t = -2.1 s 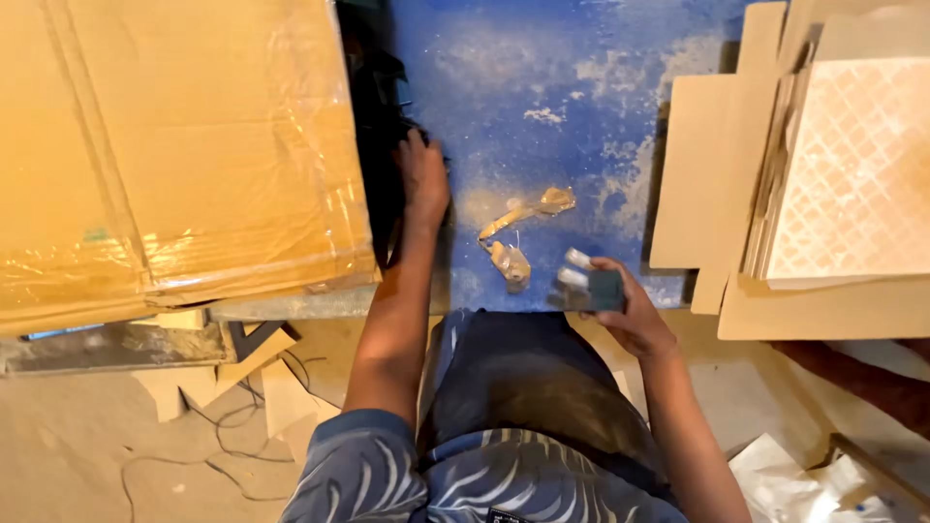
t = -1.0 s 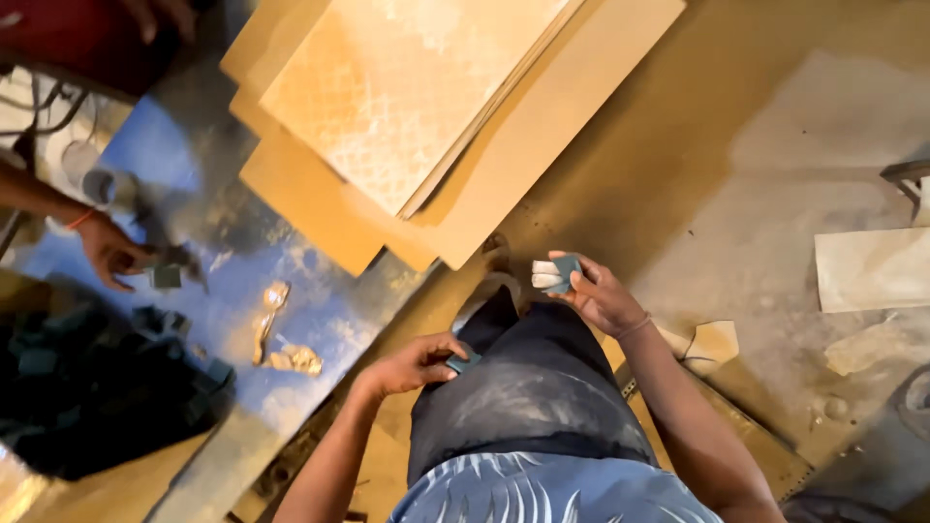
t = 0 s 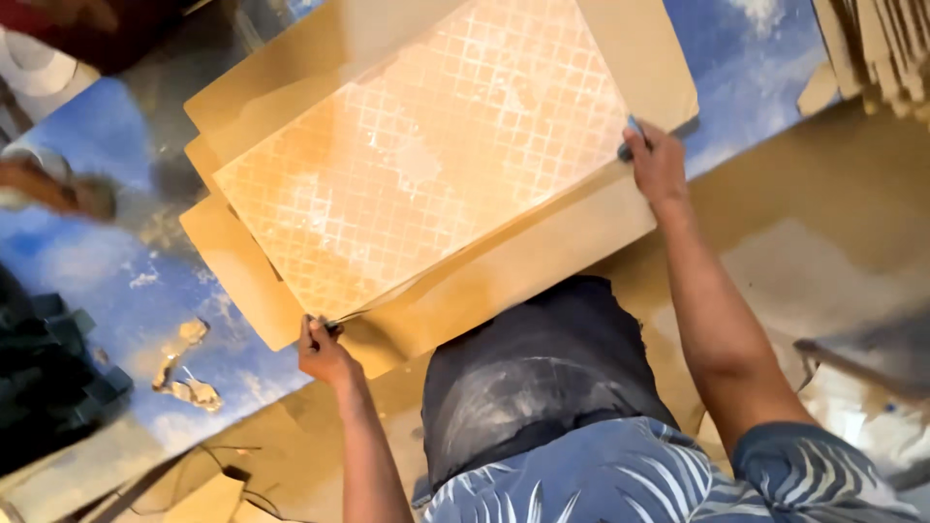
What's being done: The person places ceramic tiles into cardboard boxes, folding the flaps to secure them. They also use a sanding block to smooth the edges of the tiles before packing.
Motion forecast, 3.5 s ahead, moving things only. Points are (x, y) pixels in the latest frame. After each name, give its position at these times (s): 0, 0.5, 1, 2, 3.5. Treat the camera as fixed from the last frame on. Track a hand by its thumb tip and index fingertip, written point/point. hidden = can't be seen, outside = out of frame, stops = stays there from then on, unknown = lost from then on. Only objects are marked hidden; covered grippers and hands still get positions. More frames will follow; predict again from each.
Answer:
dark teal plastic corner protector: (634, 138) (642, 141) (666, 166) (678, 160) hidden
dark teal plastic corner protector: (321, 328) (331, 319) (347, 317) (354, 306) hidden
die-cut cardboard box blank: (433, 167) (433, 167) (433, 167) (506, 147) (442, 188)
left hand: (308, 321)/(311, 312) (323, 313)/(321, 308) (343, 311)/(334, 303) (353, 302)/(339, 306) (307, 347)/(325, 318)
right hand: (627, 130)/(632, 124) (637, 140)/(642, 124) (674, 158)/(666, 145) (679, 157)/(689, 143) (663, 192)/(646, 140)

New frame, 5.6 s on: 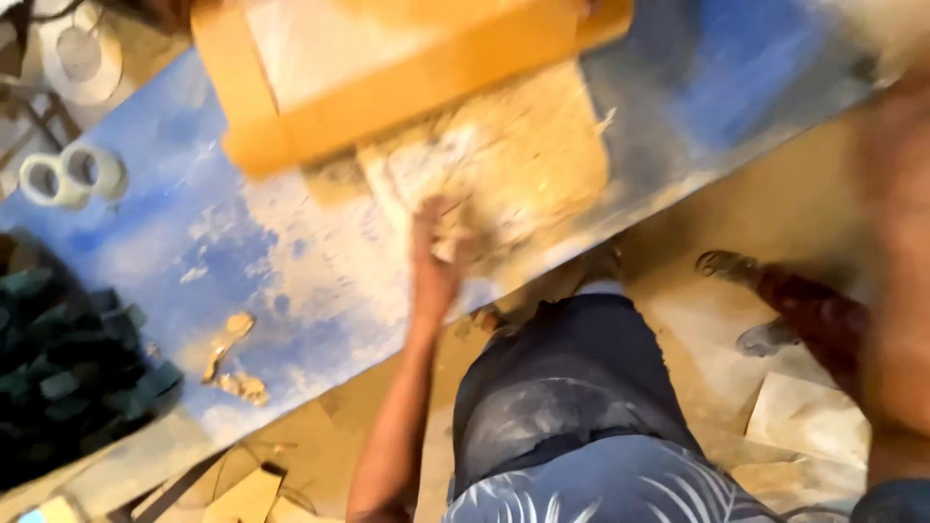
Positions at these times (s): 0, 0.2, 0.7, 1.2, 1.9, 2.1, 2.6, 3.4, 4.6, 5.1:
die-cut cardboard box blank: hidden (490, 127) (493, 165) (533, 203) (540, 196) stops
dark teal plastic corner protector: hidden hidden hidden hidden (197, 329) (197, 329) (267, 354) (366, 376) (341, 522) (484, 486)
dark teal plastic corner protector: hidden hidden hidden hidden (231, 393) (231, 393) (258, 390) (314, 384) hidden (438, 457)
left hand: (468, 241)/(442, 212) (577, 360)/(613, 335) (472, 295)/(470, 242) unknown

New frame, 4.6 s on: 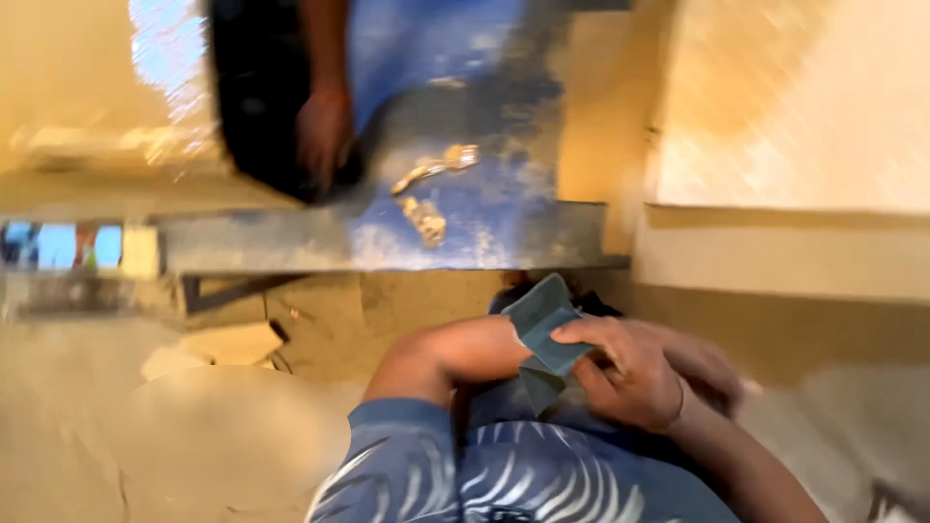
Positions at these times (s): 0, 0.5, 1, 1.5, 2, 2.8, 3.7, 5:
die-cut cardboard box blank: (785, 145) (785, 145) (785, 145) (785, 145) (785, 145) (823, 117) (868, 98) (841, 105)
dark teal plastic corner protector: (549, 327) (712, 351) outside outside outside outside hidden hidden
dark teal plastic corner protector: hidden (636, 320) (712, 377) (534, 236) (565, 226) (557, 213) hidden hidden
left hand: (640, 323)/(649, 314) (724, 311)/(758, 302) (843, 376)/(848, 365) (579, 228)/(580, 214) (599, 208)/(596, 204) (609, 205)/(582, 197) (638, 230)/(634, 203) (765, 178)/(697, 205)
right hand: (574, 356)/(566, 332) (754, 323)/(734, 299) outside outside outside outside outside unknown

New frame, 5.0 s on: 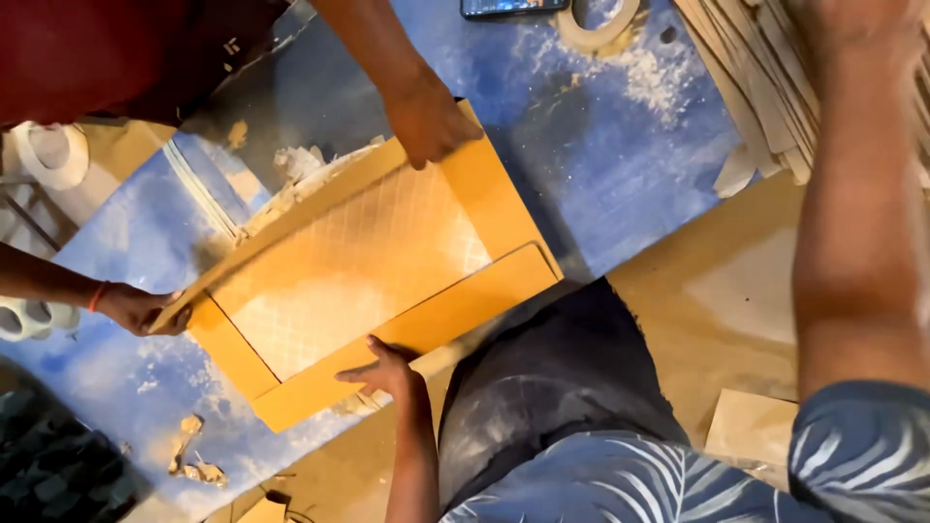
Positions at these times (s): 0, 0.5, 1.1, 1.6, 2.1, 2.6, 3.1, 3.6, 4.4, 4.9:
die-cut cardboard box blank: (371, 276) (368, 257) (311, 220) hidden hidden hidden hidden hidden hidden hidden
die-cut cardboard box blank: hidden hidden hidden (416, 223) (444, 236) (436, 277) (399, 288) stops
dark teal plastic corner protector: hidden hidden hidden hidden hidden hidden hidden (72, 436) (111, 454) (229, 515)
left hand: (371, 335)/(334, 380) (374, 313)/(336, 357) (371, 391)/(356, 361) (395, 354)/(377, 296) (275, 180)/(235, 153) (353, 329)/(343, 292) (114, 505)/(106, 493) (140, 517)/(135, 501) (100, 458)/(117, 441) (230, 485)/(248, 477)

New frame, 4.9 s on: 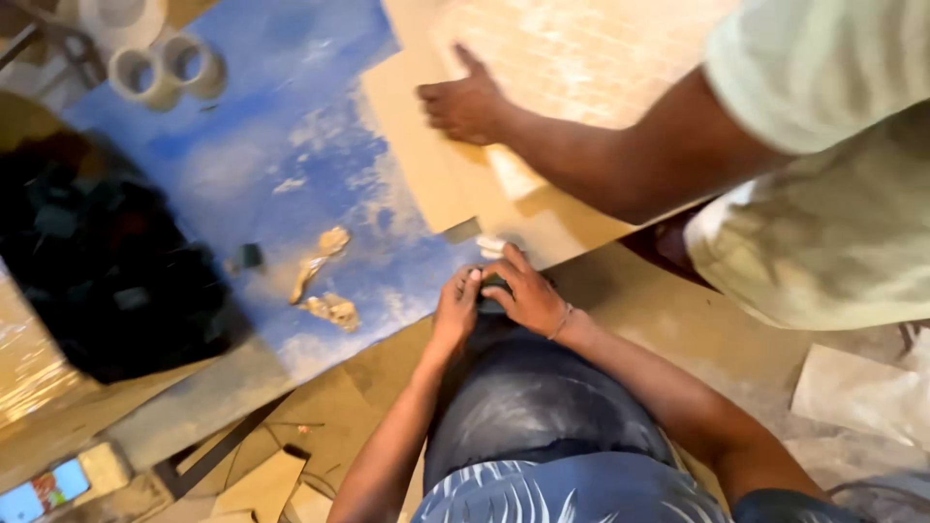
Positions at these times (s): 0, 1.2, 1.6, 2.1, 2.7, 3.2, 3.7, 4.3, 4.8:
die-cut cardboard box blank: (581, 102) (581, 102) (581, 102) (581, 102) (581, 102) (581, 102) (658, 93) (633, 104) (627, 107)
dark teal plastic corner protector: (494, 288) outside (926, 21) (927, 37) (927, 35) (889, 67) (868, 68) hidden hidden
dark teal plastic corner protector: hidden (510, 242) (544, 240) (526, 250) (534, 241) (532, 247) (525, 236) hidden hidden
left hand: (472, 271)/(487, 269) (494, 231)/(501, 238) (536, 238)/(536, 231) (525, 247)/(515, 237) (533, 230)/(520, 220) (521, 239)/(518, 237) (526, 232)/(471, 253) (515, 238)/(503, 242) (525, 254)/(508, 215)
right hand: (486, 298)/(483, 275) outside (925, 26)/outside outside/(923, 10) outside/(914, 8) (904, 54)/(901, 48) (883, 61)/(895, 53) (862, 52)/(860, 74) (841, 99)/(842, 38)

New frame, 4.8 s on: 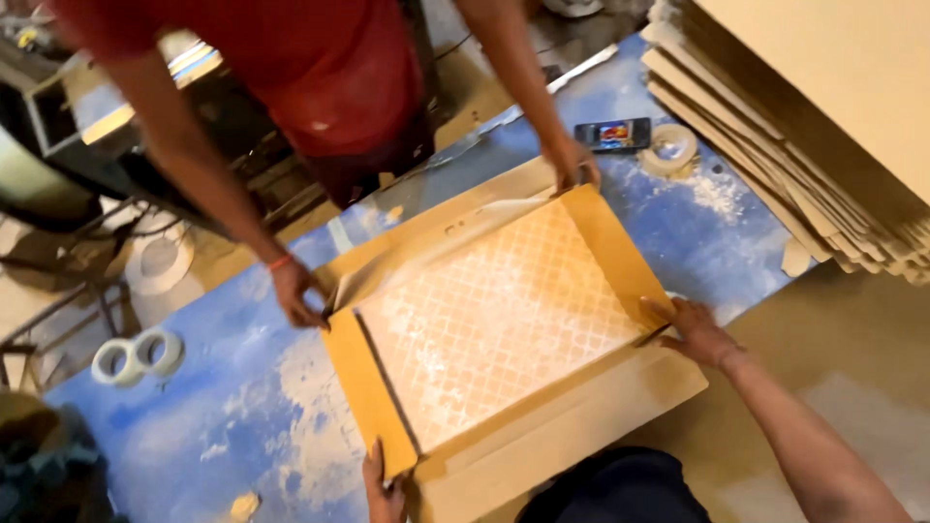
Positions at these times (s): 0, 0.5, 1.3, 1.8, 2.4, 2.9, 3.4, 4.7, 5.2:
die-cut cardboard box blank: (501, 334) (513, 312) (495, 338) (502, 327) (424, 278) hidden hidden hidden hidden
die-cut cardboard box blank: (828, 80) (828, 80) outside (816, 207) (638, 238) (506, 266) (540, 289) (522, 386) (507, 422)
left hand: (406, 470)/(388, 433) (323, 496)/(360, 459) (476, 395)/(434, 437) (484, 384)/(441, 425) (498, 377)/(471, 358) (510, 388)/(498, 324) (499, 378)/(495, 347) outside/(432, 518) outside
right hand: (660, 342)/(645, 298) (708, 341)/(675, 313) (839, 126)/(898, 118) unknown

